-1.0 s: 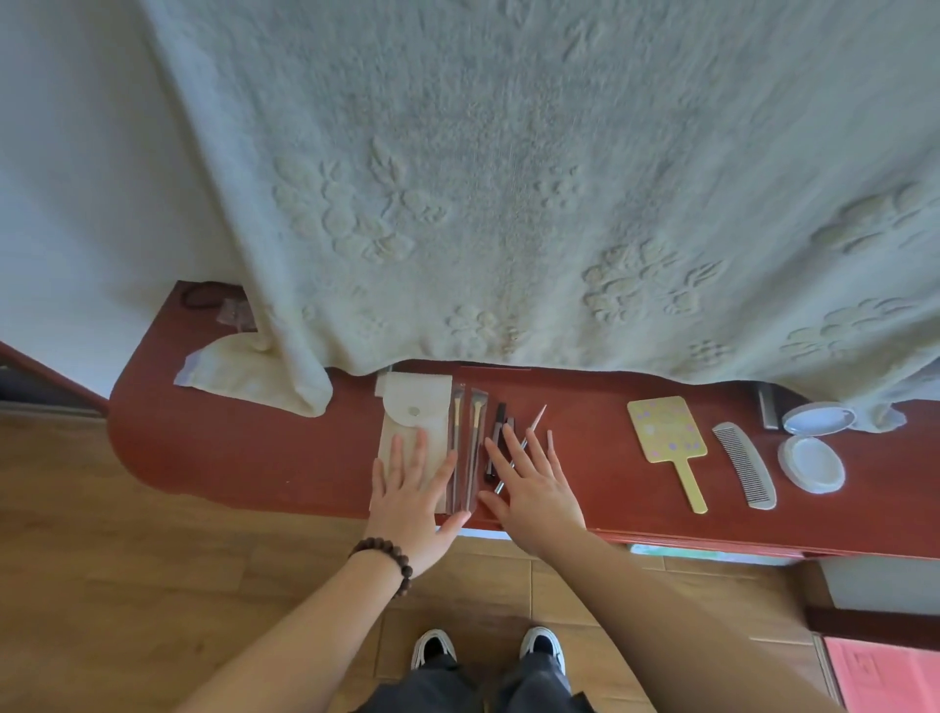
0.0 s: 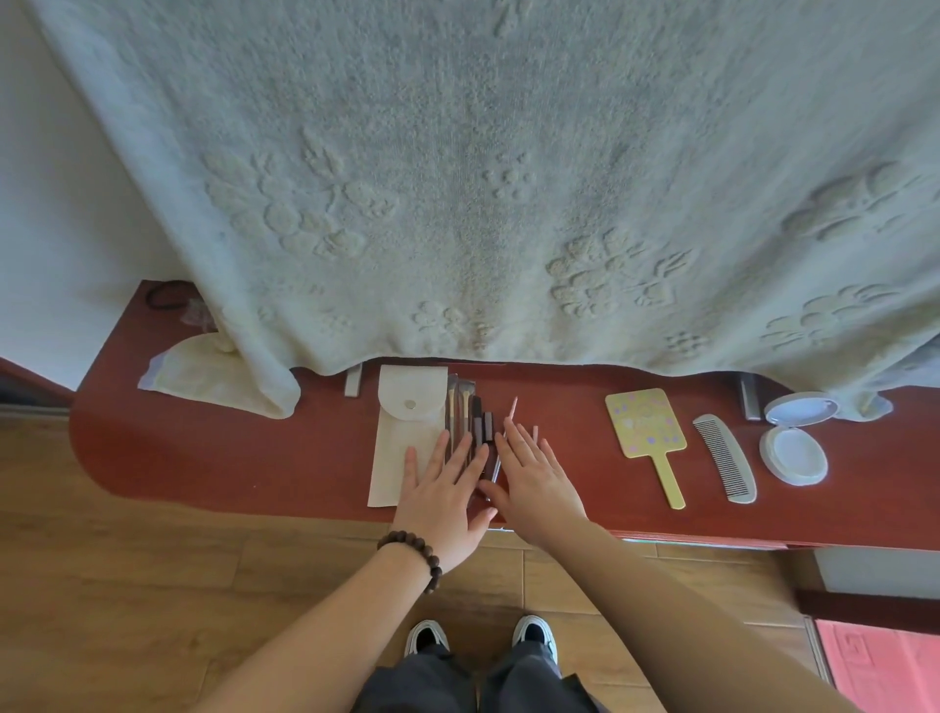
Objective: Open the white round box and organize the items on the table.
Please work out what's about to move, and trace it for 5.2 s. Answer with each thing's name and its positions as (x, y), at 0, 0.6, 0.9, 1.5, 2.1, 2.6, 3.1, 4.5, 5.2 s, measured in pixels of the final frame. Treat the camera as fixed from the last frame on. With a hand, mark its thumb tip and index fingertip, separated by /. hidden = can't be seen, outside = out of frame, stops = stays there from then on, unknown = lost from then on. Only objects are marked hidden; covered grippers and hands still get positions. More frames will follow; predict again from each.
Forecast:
yellow hand mirror: (648, 432) (648, 432) (648, 432) (648, 432) (654, 431) (602, 435) (570, 431) (579, 427) (610, 424)
white comb: (728, 457) (728, 457) (728, 457) (728, 457) (736, 456) (685, 451) (636, 445) (636, 445) (674, 441)
white round compact box: (795, 444) (795, 444) (795, 444) (795, 444) (795, 444) (795, 444) (795, 444) (724, 424) (725, 424)
left hand: (496, 498)/(484, 437) (508, 502)/(499, 444) (511, 507)/(503, 451) (507, 500)/(496, 441) (685, 511)/(680, 451) (638, 513)/(624, 459) (606, 500)/(588, 445) (600, 486)/(584, 432) (623, 485)/(609, 427)
right hand: (481, 473)/(500, 425) (515, 478)/(537, 427) (498, 464)/(520, 423) (503, 455)/(518, 415) (718, 491)/(729, 452) (663, 493)/(672, 454) (718, 462)/(781, 433) (706, 452)/(749, 419) (654, 470)/(669, 431)

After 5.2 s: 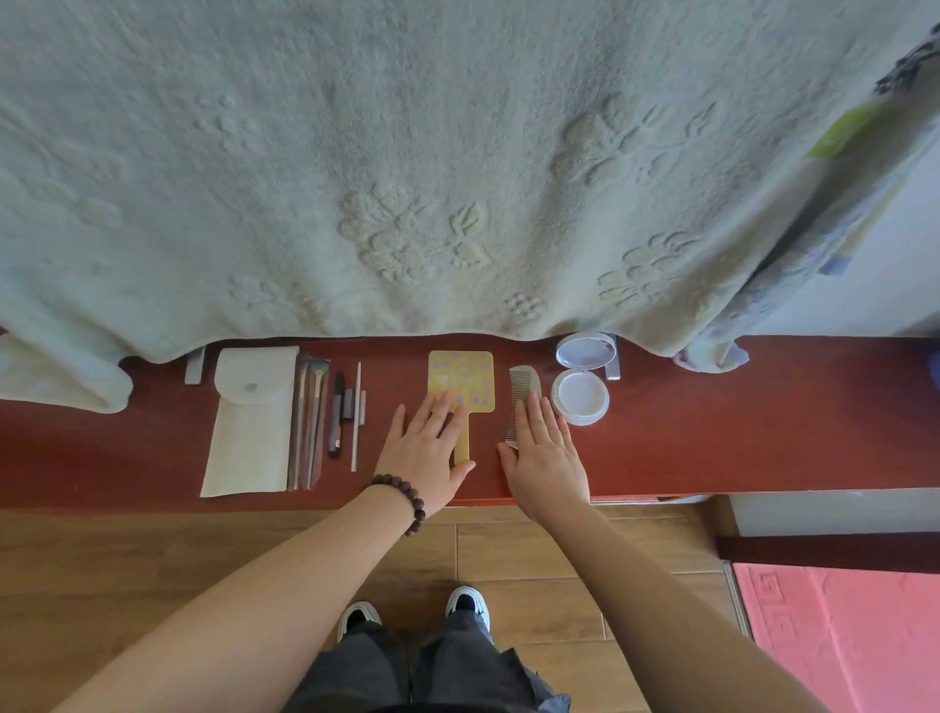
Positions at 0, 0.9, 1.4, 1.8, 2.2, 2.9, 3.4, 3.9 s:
cream snap pouch: (251, 419) (255, 415) (275, 410) stops
slim brush in clear sleeve: (298, 422) (297, 418) (315, 416) (315, 409) stops
wider brush in clear sleeve: (314, 423) (314, 423) (326, 416) (327, 411) (350, 408) (364, 406) (363, 406) (350, 407)
black makeup pencil: (336, 415) (336, 415) (336, 415) (346, 409) (359, 406) (375, 403) (379, 399) (364, 405)
thin white makeup stick: (357, 416) (364, 410) (372, 410) (374, 406) (387, 406) (409, 404) stops
small pale pink cap: (363, 407) hidden hidden hidden hidden hidden (421, 400) hidden
small gray cap: (348, 404) (348, 404) (348, 404) (360, 402) (372, 399) (390, 395) (389, 395) (382, 400)
left hand: (474, 453)/(464, 396) (309, 456)/(282, 402) (330, 450)/(303, 395) (342, 455)/(335, 406) (371, 459)/(363, 402) (374, 469)/(365, 407) (364, 473)/(345, 413) (375, 468)/(357, 404)
right hand: (504, 436)/(525, 396) (332, 444)/(349, 392) (338, 447)/(360, 395) (339, 446)/(353, 394) (362, 444)/(375, 396) (368, 445)/(390, 393) (346, 442)/(358, 396) (384, 435)/(392, 384)

